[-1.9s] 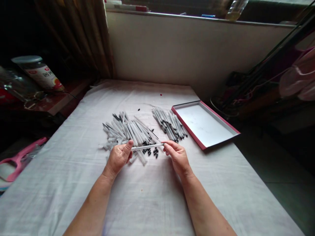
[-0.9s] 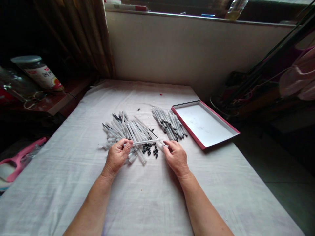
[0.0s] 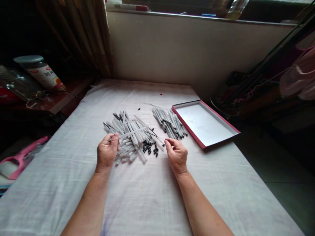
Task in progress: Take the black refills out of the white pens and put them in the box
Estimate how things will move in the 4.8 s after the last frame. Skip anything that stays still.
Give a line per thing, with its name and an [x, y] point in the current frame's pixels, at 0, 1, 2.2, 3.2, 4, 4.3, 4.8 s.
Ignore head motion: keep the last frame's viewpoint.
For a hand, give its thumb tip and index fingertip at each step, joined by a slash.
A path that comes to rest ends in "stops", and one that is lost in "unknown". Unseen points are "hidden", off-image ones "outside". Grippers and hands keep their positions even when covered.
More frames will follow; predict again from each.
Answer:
white pen: [132, 132] [148, 146] hidden hidden hidden hidden hidden
white pen: hidden hidden hidden [169, 120] [155, 143] [150, 141] [148, 140]
left hand: [118, 135]/[118, 140] [136, 143]/[130, 153] [121, 137]/[123, 135] [125, 138]/[125, 133] [144, 149]/[143, 147] [137, 142]/[136, 139] [136, 140]/[131, 137]
right hand: [167, 141]/[165, 141] [161, 146]/[159, 150] [164, 133]/[162, 132] [175, 125]/[174, 126] [172, 137]/[170, 141] [167, 139]/[165, 139] [165, 141]/[164, 141]

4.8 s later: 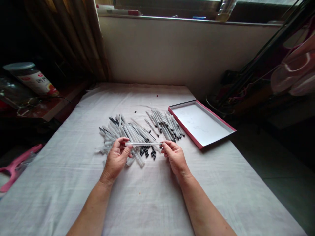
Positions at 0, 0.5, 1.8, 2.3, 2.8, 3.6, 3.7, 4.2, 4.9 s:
white pen: [144, 144] [144, 145] [138, 143] [126, 136] [137, 141] [142, 151] hidden hidden hidden
left hand: [132, 144]/[128, 141] [134, 146]/[131, 145] [124, 142]/[122, 156] [110, 138]/[112, 147] [123, 142]/[124, 150] [125, 143]/[118, 154] [110, 136]/[105, 150] [121, 142]/[119, 141] [121, 142]/[122, 143]
right hand: [162, 143]/[161, 143] [161, 144]/[160, 144] [158, 146]/[156, 142] [174, 138]/[173, 138] [158, 145]/[158, 143] [161, 149]/[157, 153] [169, 143]/[164, 143] [149, 138]/[148, 138] [157, 136]/[159, 135]

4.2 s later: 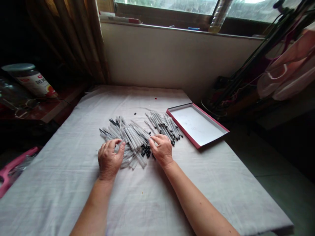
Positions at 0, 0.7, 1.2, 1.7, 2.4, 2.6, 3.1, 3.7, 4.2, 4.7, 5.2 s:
white pen: [151, 128] [152, 130] [144, 145] [151, 149] [148, 147] [148, 148] [147, 148] [149, 150] [143, 147] [147, 149] [135, 141]
black refill: hidden hidden hidden hidden hidden hidden hidden hidden hidden [152, 148] [161, 140]
left hand: [123, 143]/[121, 142] [123, 144]/[123, 144] [133, 147]/[131, 137] [140, 151]/[139, 152] [137, 149]/[133, 148] [137, 148]/[135, 149] [137, 149]/[134, 149] [138, 150]/[136, 153] [133, 148]/[131, 154] [134, 149]/[131, 153] [124, 145]/[123, 148]
right hand: [150, 140]/[149, 140] [157, 137]/[159, 137] [157, 147]/[157, 147] [166, 145]/[164, 147] [164, 146]/[162, 145] [165, 145]/[163, 145] [164, 146]/[162, 145] [164, 146]/[163, 146] [159, 155]/[157, 153] [167, 147]/[165, 147] [173, 143]/[171, 143]

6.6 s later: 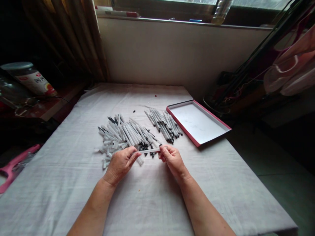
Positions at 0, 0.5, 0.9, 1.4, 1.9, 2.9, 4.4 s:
left hand: [140, 153]/[136, 158] [116, 138]/[116, 150] [121, 141]/[120, 138] [118, 141]/[119, 137] [120, 142]/[121, 138] [120, 142]/[121, 138] [138, 149]/[138, 147]
right hand: [161, 146]/[158, 153] [172, 139]/[169, 141] [154, 141]/[152, 138] [160, 140]/[160, 135] [167, 135]/[169, 125] [155, 140]/[153, 139] [165, 139]/[164, 141]

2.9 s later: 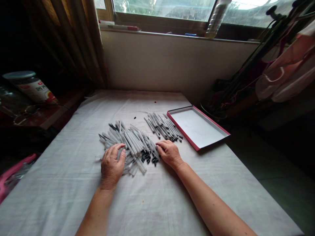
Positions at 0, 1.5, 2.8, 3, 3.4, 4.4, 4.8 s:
left hand: [123, 150]/[124, 145] [141, 157]/[141, 155] [139, 155]/[137, 157] [140, 157]/[138, 155] [140, 157]/[137, 154] [140, 157]/[138, 153] [140, 158]/[140, 156]
right hand: [158, 147]/[155, 146] [168, 146]/[167, 148] [165, 148]/[164, 148] stops

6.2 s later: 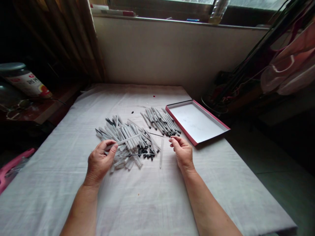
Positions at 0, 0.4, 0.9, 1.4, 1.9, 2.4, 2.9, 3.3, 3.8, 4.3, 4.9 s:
white pen: [125, 140] [135, 142] [146, 150] [145, 154] hidden hidden hidden hidden hidden hidden hidden
white pen: [145, 120] [145, 120] [145, 120] [145, 120] [145, 120] [145, 120] [145, 121] [143, 135] [146, 147] [142, 145] [142, 146]
left hand: [116, 145]/[115, 144] [126, 148]/[127, 145] [137, 154]/[138, 151] [130, 158]/[122, 169] [115, 142]/[114, 139] [114, 143]/[115, 139] [116, 144]/[118, 140] [125, 147]/[122, 137] [132, 150]/[132, 150] [129, 147]/[128, 144] [130, 148]/[128, 147]
right hand: [171, 138]/[170, 138] [156, 148]/[154, 148] [160, 143]/[157, 152] [163, 145]/[160, 152] [156, 146]/[153, 141] [157, 140]/[154, 139] [151, 127]/[153, 128] [162, 133]/[162, 136] [163, 142]/[162, 144] [159, 145]/[159, 145] [160, 146]/[160, 145]

